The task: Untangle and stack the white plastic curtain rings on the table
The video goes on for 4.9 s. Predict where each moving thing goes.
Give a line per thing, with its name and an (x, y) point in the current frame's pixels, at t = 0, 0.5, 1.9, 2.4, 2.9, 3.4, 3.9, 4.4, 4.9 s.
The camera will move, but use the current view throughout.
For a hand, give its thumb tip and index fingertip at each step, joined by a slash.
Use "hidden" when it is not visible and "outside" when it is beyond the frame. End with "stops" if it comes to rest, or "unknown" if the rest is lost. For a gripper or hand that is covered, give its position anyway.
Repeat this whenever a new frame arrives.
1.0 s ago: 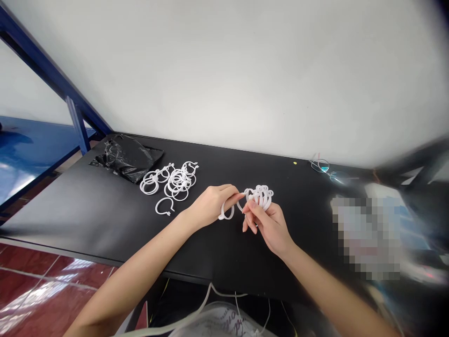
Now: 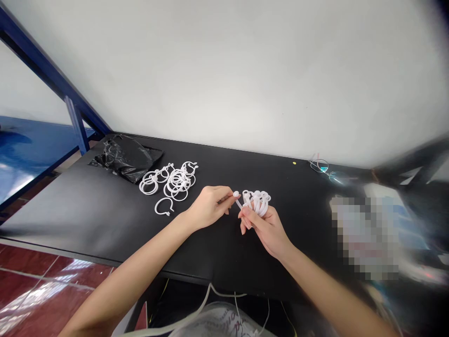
bunch of white curtain rings: (255, 202) (244, 212) (173, 195) (168, 199) (168, 199) (168, 199) (168, 199) (168, 199) hidden
tangled pile of white curtain rings: (178, 180) (178, 180) (178, 180) (178, 180) (178, 180) (178, 180) (178, 180) (178, 180) (192, 174)
small bunch of white curtain rings: (259, 207) (259, 207) (257, 210) (255, 197) (246, 204) (244, 210) (243, 212) (249, 202) (200, 173)
left hand: (238, 196)/(230, 207) (240, 213)/(248, 205) (175, 185)/(185, 171) (254, 200)/(256, 200) (244, 201)/(248, 202) (249, 200)/(242, 207) (253, 204)/(253, 215) (252, 205)/(254, 191) (189, 185)/(185, 171)
right hand: (243, 206)/(247, 225) (236, 225)/(234, 235) (265, 208)/(261, 209) (253, 203)/(251, 188) (244, 206)/(244, 219) (240, 213)/(244, 232) (245, 218)/(257, 237) (251, 208)/(261, 230) (201, 178)/(201, 182)

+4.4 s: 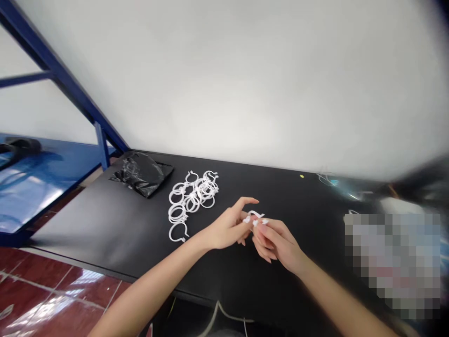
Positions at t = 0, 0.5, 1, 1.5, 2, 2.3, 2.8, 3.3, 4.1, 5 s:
tangled pile of white curtain rings: (200, 191) (199, 188) (192, 194) (220, 202) (251, 209) (247, 210) (246, 208) (249, 207) (251, 204) (251, 204)
small bunch of white curtain rings: (255, 218) (208, 188) hidden hidden hidden hidden hidden hidden hidden hidden
open white curtain ring: (178, 232) (178, 232) (178, 232) (178, 232) (253, 238) (253, 234) (255, 231) (254, 238) stops
white curtain ring: (192, 178) (192, 178) (192, 178) (192, 178) (207, 167) (223, 181) (232, 185) stops
left hand: (259, 221)/(260, 206) (197, 200)/(193, 186) (195, 227)/(188, 179) (221, 224)/(226, 184) (232, 184)/(226, 167) (231, 195)/(231, 181) (248, 224)/(247, 196) (243, 220)/(243, 199) (248, 215)/(253, 216) (248, 228)/(245, 226)
right hand: (257, 224)/(268, 248) (208, 192)/(209, 196) (192, 196)/(196, 173) (220, 203)/(221, 186) (254, 240)/(253, 195) (253, 225)/(251, 200) (253, 218)/(252, 203) (262, 208)/(261, 211) (253, 229)/(253, 213) (254, 234)/(248, 221)

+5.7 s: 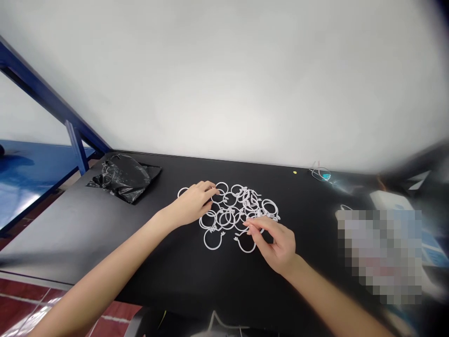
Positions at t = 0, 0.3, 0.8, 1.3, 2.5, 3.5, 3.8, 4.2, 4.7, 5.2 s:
white curtain ring: hidden hidden (229, 200) (241, 220) (186, 181) stops
white curtain ring: (213, 239) (213, 239) (213, 239) (213, 239) (215, 253) (246, 239) (196, 191) (188, 194) (187, 198) (187, 198)
white curtain ring: hidden hidden hidden hidden (207, 221) (207, 221) (207, 221) (207, 221) (207, 217) (235, 211)
left hand: (213, 200)/(219, 197) (222, 201)/(222, 204) (233, 208)/(231, 211) (245, 239)/(250, 217) (215, 268)/(217, 266) (250, 248)/(241, 247) (207, 190)/(205, 192) (198, 191)/(196, 190) (208, 211)/(209, 216) (233, 210)/(242, 205)
right hand: (254, 227)/(246, 225) (258, 225)/(251, 224) (260, 216)/(257, 211) (251, 228)/(245, 224) (257, 220)/(250, 212) (250, 245)/(242, 243) (255, 230)/(256, 211) (258, 224)/(250, 221) (258, 223)/(251, 220) (250, 229)/(252, 218)

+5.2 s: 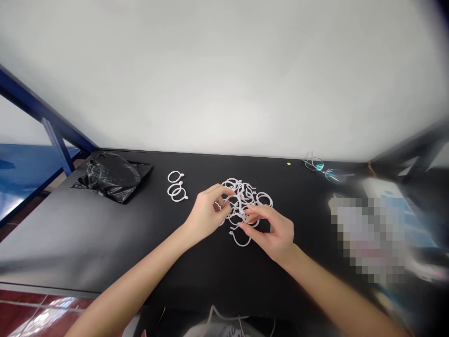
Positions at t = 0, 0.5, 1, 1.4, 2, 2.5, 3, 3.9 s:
white curtain ring: (228, 204) (234, 218) (242, 224) (182, 188) (155, 192) stops
white curtain ring: (198, 227) (198, 227) (198, 227) (198, 227) (199, 227) (209, 218) (232, 214) (236, 222)
left hand: (227, 203)/(235, 198) (230, 209)/(244, 217) (240, 226)/(236, 234) (195, 184)/(190, 186) (196, 238)/(198, 218) (210, 219)/(216, 217) (238, 217)/(236, 213) (238, 226)/(240, 219)
right hand: (244, 221)/(246, 210) (244, 220)/(239, 217) (244, 233)/(241, 237) (249, 224)/(244, 211) (246, 223)/(241, 214) (240, 228)/(234, 218) (241, 223)/(238, 211) (240, 224)/(234, 223)

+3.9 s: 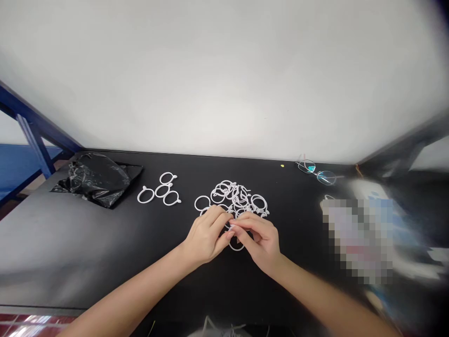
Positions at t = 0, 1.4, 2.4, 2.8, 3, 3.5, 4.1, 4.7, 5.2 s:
white curtain ring: (230, 227) (178, 187) stops
white curtain ring: (202, 203) (202, 203) (226, 237) (175, 191) (175, 192) (171, 193) stops
white curtain ring: hidden hidden hidden hidden hidden (222, 199) (226, 217) (229, 212) (227, 220)
left hand: (232, 232)/(235, 224) (198, 196)/(199, 200) (225, 238)/(226, 249) (188, 187)/(184, 192) (189, 190)/(187, 189) (220, 195)/(223, 196) (234, 221)/(234, 217) (235, 222)/(238, 205) (235, 233)/(237, 213)
right hand: (235, 229)/(229, 229) (247, 214)/(240, 212) (230, 242)/(224, 248) (245, 224)/(238, 215) (244, 231)/(235, 225) (245, 231)/(234, 228) (229, 227)/(225, 223) (242, 217)/(237, 205) (242, 219)/(236, 215)

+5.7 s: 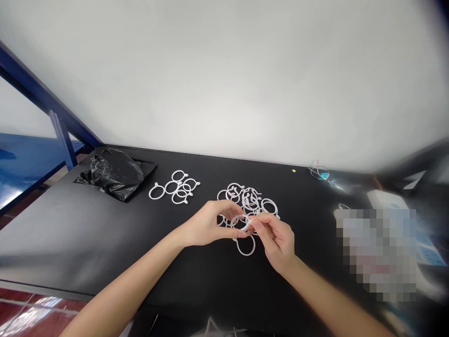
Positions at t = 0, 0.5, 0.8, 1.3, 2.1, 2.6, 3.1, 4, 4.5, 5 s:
white curtain ring: (241, 223) (177, 180) (179, 182) (181, 186) stops
white curtain ring: hidden (224, 197) (224, 197) (223, 196) (236, 209) (230, 202) (229, 199) (235, 209) (238, 215) (236, 210)
left hand: (247, 237)/(247, 220) (182, 182)/(177, 175) (220, 198)/(221, 187) (226, 205)/(227, 193) (240, 224)/(242, 201) (234, 216)/(233, 197) (233, 212)/(230, 194) (238, 222)/(241, 202) (240, 232)/(242, 208) (238, 225)/(239, 203)
right hand: (254, 221)/(247, 224) (259, 219)/(251, 212) (259, 219)/(252, 213) (258, 219)/(251, 214) (249, 218)/(251, 206) (260, 214)/(261, 206) (260, 203)/(258, 199) (257, 206)/(253, 208) (261, 204)/(255, 195) (256, 208)/(251, 205)

